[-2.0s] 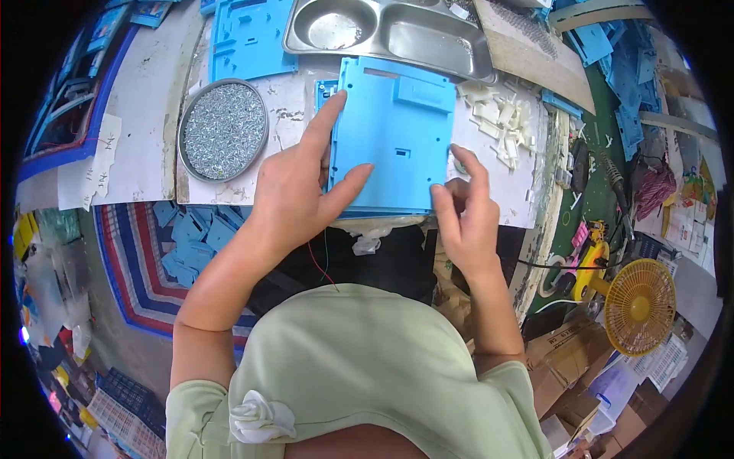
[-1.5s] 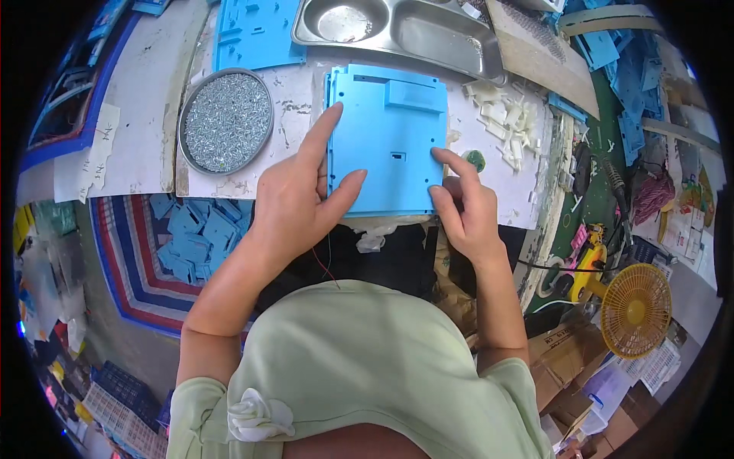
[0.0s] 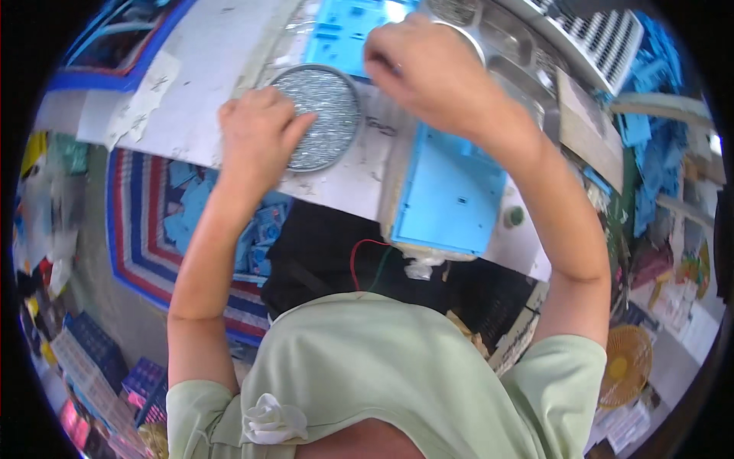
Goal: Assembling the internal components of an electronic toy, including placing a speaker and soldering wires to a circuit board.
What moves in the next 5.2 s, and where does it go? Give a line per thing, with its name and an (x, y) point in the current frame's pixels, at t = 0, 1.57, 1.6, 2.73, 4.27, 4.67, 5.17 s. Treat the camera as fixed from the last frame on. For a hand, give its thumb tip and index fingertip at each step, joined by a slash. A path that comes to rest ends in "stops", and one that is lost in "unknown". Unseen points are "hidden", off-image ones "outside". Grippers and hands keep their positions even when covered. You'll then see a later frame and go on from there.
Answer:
grey electric screwdriver: hidden hidden hidden hidden (603, 139) (610, 256) (602, 222)
left hand: (305, 126)/(289, 125) (346, 123)/(332, 115) (315, 115)/(302, 108) (329, 136)/(328, 131) (422, 210)/(433, 202) (430, 213)/(437, 206) (324, 127)/(319, 117)
right hand: (381, 68)/(379, 65) (462, 104)/(463, 91) (441, 103)/(439, 87) (486, 199)/(496, 190) (686, 167)/(642, 67) (610, 283)/(586, 205) (603, 259)/(579, 186)

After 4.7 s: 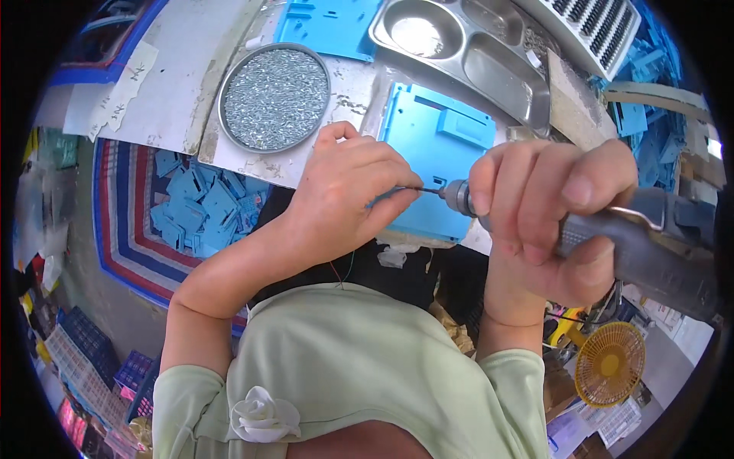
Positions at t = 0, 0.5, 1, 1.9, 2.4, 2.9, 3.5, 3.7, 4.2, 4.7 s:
grey electric screwdriver: (608, 239) (596, 199) (604, 287) (593, 313) (609, 238) (638, 169) (606, 115) (624, 162) (576, 223) (563, 244)
left hand: (402, 195)/(408, 187) (293, 108)/(288, 98) (275, 77)/(255, 85) (418, 197)/(410, 196) (420, 201)/(412, 199) (417, 200)/(409, 199) (417, 202)/(406, 201) (412, 195)/(397, 198) (410, 188)/(394, 194) (413, 188)/(405, 190)
right hand: (608, 275)/(575, 172) (598, 245)/(566, 156) (583, 317)/(584, 246) (518, 304)/(547, 290) (540, 227)/(553, 217) (621, 158)/(611, 115) (551, 93)/(548, 85) (619, 159)/(605, 126) (549, 255)/(542, 200) (514, 273)/(517, 217)

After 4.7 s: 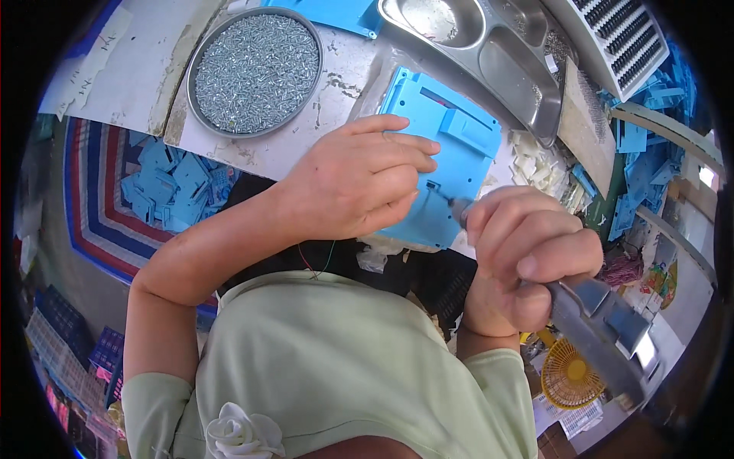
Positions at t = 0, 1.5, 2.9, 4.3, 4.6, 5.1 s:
grey electric screwdriver: (573, 304) (618, 112) (600, 263) (512, 369) (490, 374) (607, 274)
left hand: (404, 187)/(396, 189) (269, 79)/(264, 75) (348, 163)/(348, 153) (312, 193)/(328, 157) (317, 152)/(347, 138) (416, 184)/(448, 167)
right hand: (519, 326)/(530, 261) (557, 34)/(546, 14) (588, 343)/(545, 226) (376, 374)/(408, 315) (354, 358)/(390, 300) (599, 256)/(605, 223)

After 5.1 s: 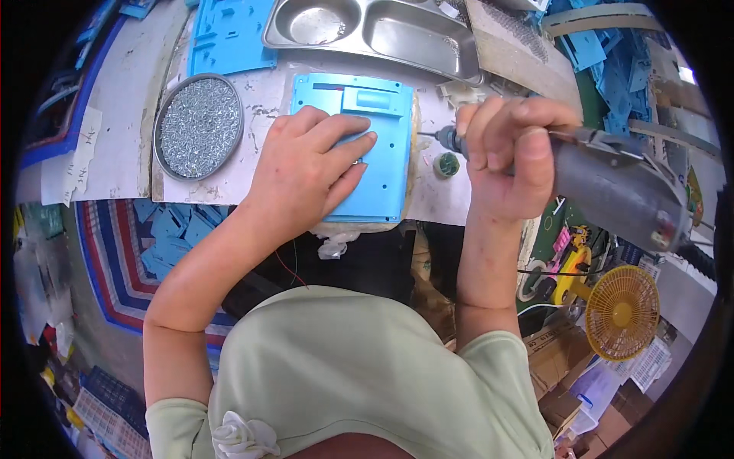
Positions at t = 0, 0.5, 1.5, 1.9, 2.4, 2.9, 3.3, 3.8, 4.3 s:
grey electric screwdriver: (579, 174) (550, 201) (599, 151) (597, 100) outside stops
blue toy housing with circuit board: hidden hidden hidden outside (296, 91) (352, 158) (348, 142) (339, 144) (344, 149)
left hand: (350, 169)/(370, 142) (353, 162)/(371, 129) (88, 150)/(94, 142) outside (244, 62)/(233, 15) (228, 116)/(227, 68) (315, 227)/(326, 211) (316, 239)/(328, 223) (326, 231)/(329, 220)
right hand: (529, 143)/(524, 109) (482, 183)/(482, 155) (581, 150)/(554, 100) (567, 86)/(538, 33) (445, 57)/(360, 53) (418, 161)/(408, 110) (394, 170)/(399, 152) (369, 144)/(406, 130) (398, 166)/(430, 136)

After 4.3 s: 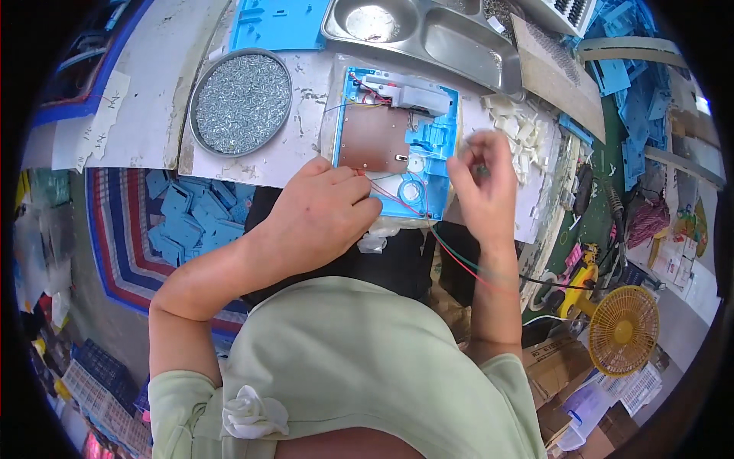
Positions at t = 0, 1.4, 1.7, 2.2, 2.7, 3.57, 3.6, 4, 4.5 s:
small round black speaker: hidden hidden hidden outside (411, 190) stops
white plastic plunger piece: hidden hidden hidden hidden hidden hidden hidden (532, 170) (459, 207)
left hand: (363, 221)/(369, 212) (333, 225)/(335, 211) (334, 226)/(338, 214) (332, 225)/(337, 213) (329, 224)/(342, 205) (376, 168)/(388, 149) (405, 136)/(413, 121) (480, 46)/(485, 46) (385, 190)/(408, 189)
right hand: (440, 167)/(470, 142) (419, 214)/(422, 186) (570, 11)/(568, 3) outside (426, 194)/(423, 183) (509, 157)/(514, 152) (509, 158)/(515, 151) (527, 177)/(536, 160) (451, 224)/(468, 189)

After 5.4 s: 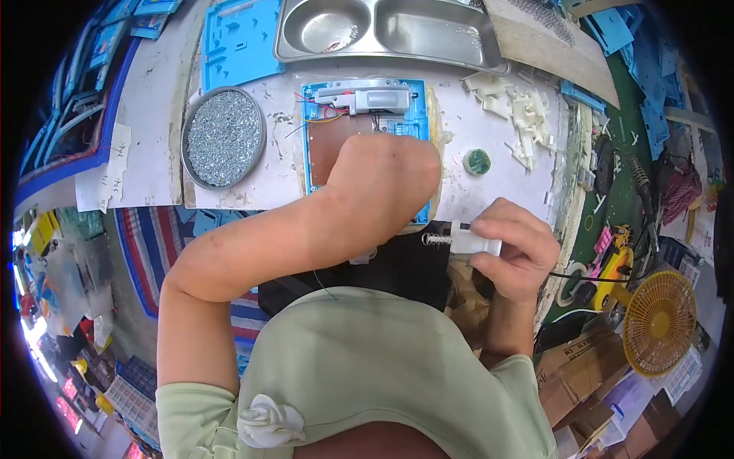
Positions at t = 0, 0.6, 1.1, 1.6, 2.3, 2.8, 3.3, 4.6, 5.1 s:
white plastic plunger piece: (470, 240) (408, 169) stops
small metal spring: (436, 240) (384, 167) stops
grey and white plastic button piece: hidden hidden hidden hidden (519, 146) (499, 202) (517, 170) (478, 158) (413, 213)
left hand: (396, 183)/(404, 176) (373, 156)/(368, 148) (377, 159)/(370, 153) (360, 161)/(357, 158) (444, 181)/(443, 146) (496, 221)/(478, 193) outside (375, 210)/(384, 201) (390, 228)/(394, 200)
right hand: (459, 262)/(475, 223) (422, 182)/(425, 159) (412, 182)/(416, 159) (534, 149)/(543, 125) (502, 161)/(515, 128) (510, 215)/(517, 198) (525, 190)/(530, 191) (490, 170)/(480, 138) (415, 240)/(404, 185)

